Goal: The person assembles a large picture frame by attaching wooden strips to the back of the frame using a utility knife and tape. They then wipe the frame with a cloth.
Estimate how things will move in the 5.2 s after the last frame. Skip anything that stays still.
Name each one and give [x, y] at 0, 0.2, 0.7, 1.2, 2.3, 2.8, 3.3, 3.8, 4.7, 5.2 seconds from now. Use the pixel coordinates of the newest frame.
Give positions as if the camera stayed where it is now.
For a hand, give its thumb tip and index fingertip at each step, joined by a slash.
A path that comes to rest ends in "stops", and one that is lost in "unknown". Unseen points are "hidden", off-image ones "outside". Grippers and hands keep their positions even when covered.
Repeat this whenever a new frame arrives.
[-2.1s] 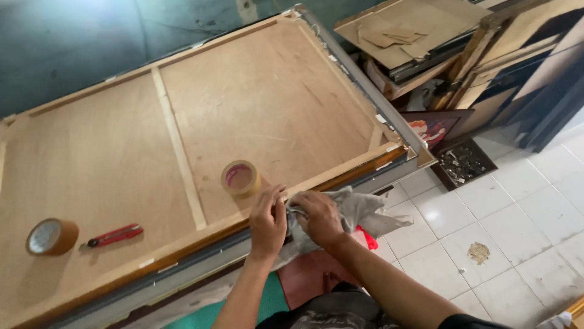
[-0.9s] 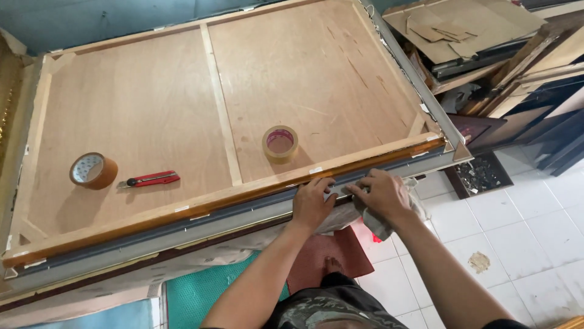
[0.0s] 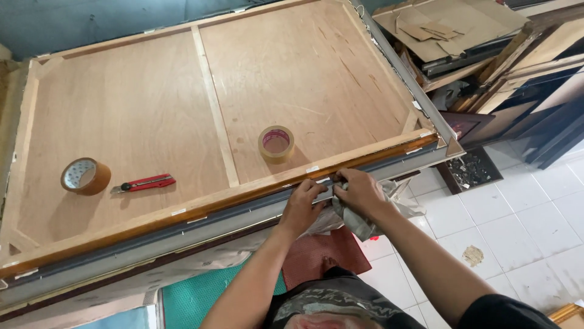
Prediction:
light grey wiping cloth: [361, 216] [357, 219] [346, 230] [340, 236] [357, 214] [372, 199] [378, 174] [335, 186] [443, 153] [432, 166]
left hand: [324, 204]/[327, 190] [323, 203]/[326, 192] [322, 202]/[324, 193] [323, 204]/[323, 188] [322, 205]/[318, 189] [323, 204]/[318, 188] [344, 225]/[349, 210] [296, 187]/[298, 186] [382, 158]/[376, 145] [383, 155]/[375, 144]
right hand: [333, 188]/[335, 184] [332, 187]/[336, 186] [332, 191]/[333, 186] [324, 196]/[324, 192] [324, 189]/[330, 181] [326, 190]/[327, 187] [402, 136]/[406, 142] [304, 192]/[299, 191] [456, 142]/[458, 130] [442, 154]/[437, 140]

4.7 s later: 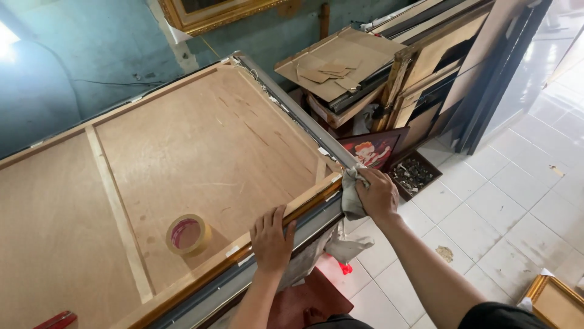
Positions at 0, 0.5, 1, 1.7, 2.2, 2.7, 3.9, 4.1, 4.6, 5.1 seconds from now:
light grey wiping cloth: [353, 194] [347, 210] [299, 240] [204, 315] outside [221, 304] outside outside outside outside
left hand: [293, 221]/[284, 208] [294, 217]/[284, 206] [222, 246]/[222, 233] outside outside outside outside outside outside outside
right hand: [360, 181]/[359, 169] [351, 196]/[344, 183] [248, 266]/[245, 266] outside outside [185, 310]/[182, 303] outside outside outside outside

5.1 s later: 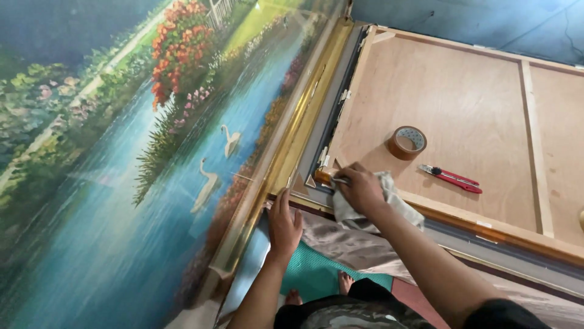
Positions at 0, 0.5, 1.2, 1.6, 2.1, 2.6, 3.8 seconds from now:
light grey wiping cloth: [378, 203] [410, 221] [435, 239] [474, 267] [472, 265] stops
left hand: [298, 211]/[289, 189] [324, 227]/[321, 200] [375, 256]/[383, 223] [397, 250]/[401, 220] [407, 226]/[407, 216] [407, 220]/[405, 219] [406, 218]/[406, 211]
right hand: [339, 184]/[337, 178] [383, 197]/[384, 188] [439, 216]/[443, 209] [482, 245]/[486, 238] stops

